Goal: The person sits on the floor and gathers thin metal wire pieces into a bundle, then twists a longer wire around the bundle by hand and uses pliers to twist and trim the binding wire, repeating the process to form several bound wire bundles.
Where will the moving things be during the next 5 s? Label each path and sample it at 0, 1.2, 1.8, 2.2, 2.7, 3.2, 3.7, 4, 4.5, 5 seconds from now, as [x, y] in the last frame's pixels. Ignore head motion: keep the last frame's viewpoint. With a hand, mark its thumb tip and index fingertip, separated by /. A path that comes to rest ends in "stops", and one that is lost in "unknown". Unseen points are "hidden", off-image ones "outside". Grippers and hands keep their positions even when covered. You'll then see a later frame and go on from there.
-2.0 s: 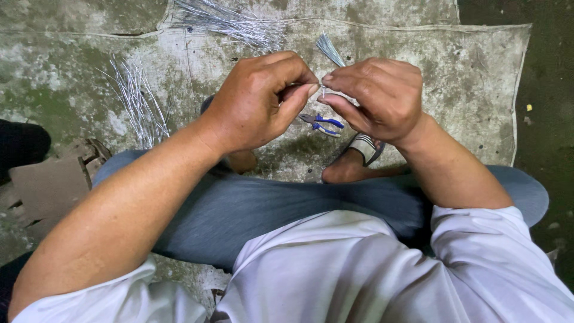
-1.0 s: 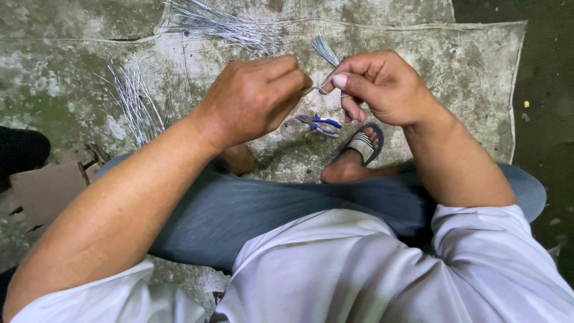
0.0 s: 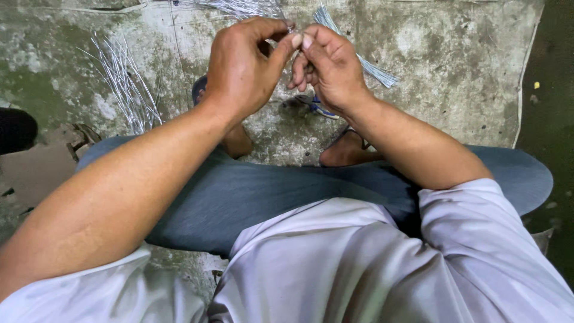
blue and white handled pliers: [315, 105] [305, 79] [288, 19] [287, 20] [291, 28] [288, 30] [292, 32] stops
long thin looped wire: [296, 31] outside outside outside outside outside outside outside outside outside
left hand: [296, 38]/[287, 26] [265, 1]/outside outside outside outside/[238, 1] outside/[249, 11] outside/[262, 9] outside/[265, 9] outside/[270, 13] [261, 6]/outside
right hand: [307, 38]/[295, 48] [304, 88]/[312, 72] [286, 41]/[287, 29] [286, 43]/[293, 39] [291, 44]/[302, 44] [285, 53]/[285, 47] [288, 47]/[289, 36] [286, 48]/[289, 36] [288, 43]/[295, 36] [291, 43]/[295, 36]

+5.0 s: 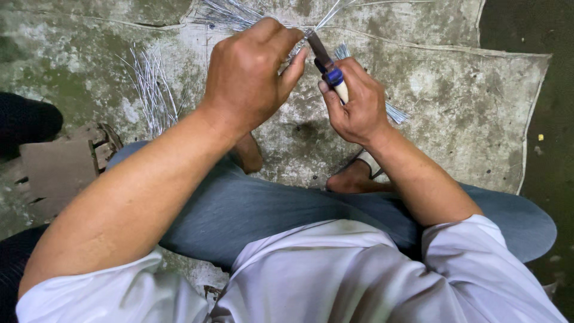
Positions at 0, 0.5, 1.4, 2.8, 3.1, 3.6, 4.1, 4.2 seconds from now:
long thin looped wire: [312, 31] [303, 30] [308, 35] [311, 38] [310, 36] [320, 36] [328, 39] [314, 32]
left hand: [307, 54]/[298, 37] [294, 54]/[293, 35] [303, 43]/[303, 46] [300, 47]/[308, 51] [302, 47]/[309, 47] [306, 50]/[316, 56] [312, 56]/[320, 58] [304, 51]/[304, 47]
right hand: [324, 84]/[329, 78] [319, 95]/[319, 87] [321, 95]/[320, 86] [317, 97]/[322, 93] [321, 92]/[325, 87] [323, 89]/[326, 77] [332, 87]/[334, 75] [330, 90]/[334, 83]

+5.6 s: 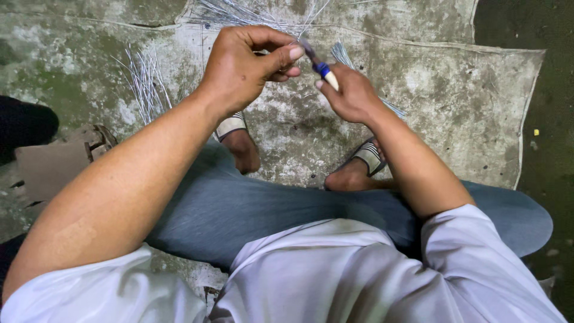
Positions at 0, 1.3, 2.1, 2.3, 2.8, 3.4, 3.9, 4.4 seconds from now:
blue and white handled pliers: [322, 69] [336, 124] stops
long thin looped wire: [301, 34] [313, 78] [243, 46] [223, 39] [240, 39] hidden hidden hidden
left hand: [295, 52]/[299, 48] [311, 77]/[315, 64] outside/[233, 13] outside/[190, 2] [257, 46]/[258, 58] [141, 82]/[129, 77] [202, 102]/[195, 88] outside
right hand: [318, 85]/[323, 80] [316, 88]/[320, 91] [299, 124]/[308, 127] [296, 136]/[305, 139] [284, 135]/[288, 136] [295, 106]/[297, 98] [262, 130]/[243, 121] [404, 39]/[409, 28]

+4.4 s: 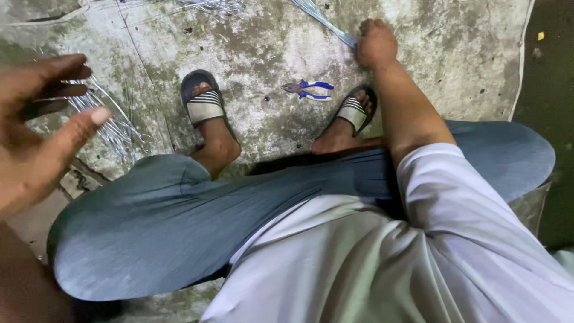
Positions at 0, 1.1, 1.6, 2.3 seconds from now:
bundle of short straight wires: [325, 22] [308, 79] [269, 114] [259, 95]
left hand: [108, 108]/[83, 58] [269, 127]/[259, 105] [273, 138]/[276, 123] [265, 112]/[269, 93]
right hand: [353, 32]/[357, 15] [309, 33]/[302, 31] [279, 99]/[271, 95] [285, 116]/[284, 115]

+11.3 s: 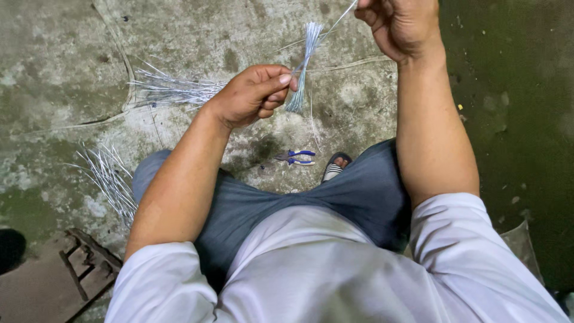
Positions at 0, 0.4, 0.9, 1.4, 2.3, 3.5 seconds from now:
long thin looped wire: [330, 30] [332, 49] [339, 12] [324, 27] [322, 37] [315, 67]
left hand: [288, 79]/[294, 91] [286, 92]/[290, 105] [326, 29]/[323, 23] [319, 33]/[320, 24] [314, 44]/[314, 37] [314, 74]/[314, 72]
right hand: outside [378, 7]/[376, 9] [330, 21]/[330, 25] [325, 29]/[325, 37] [338, 32]/[338, 35] [325, 57]/[326, 54]

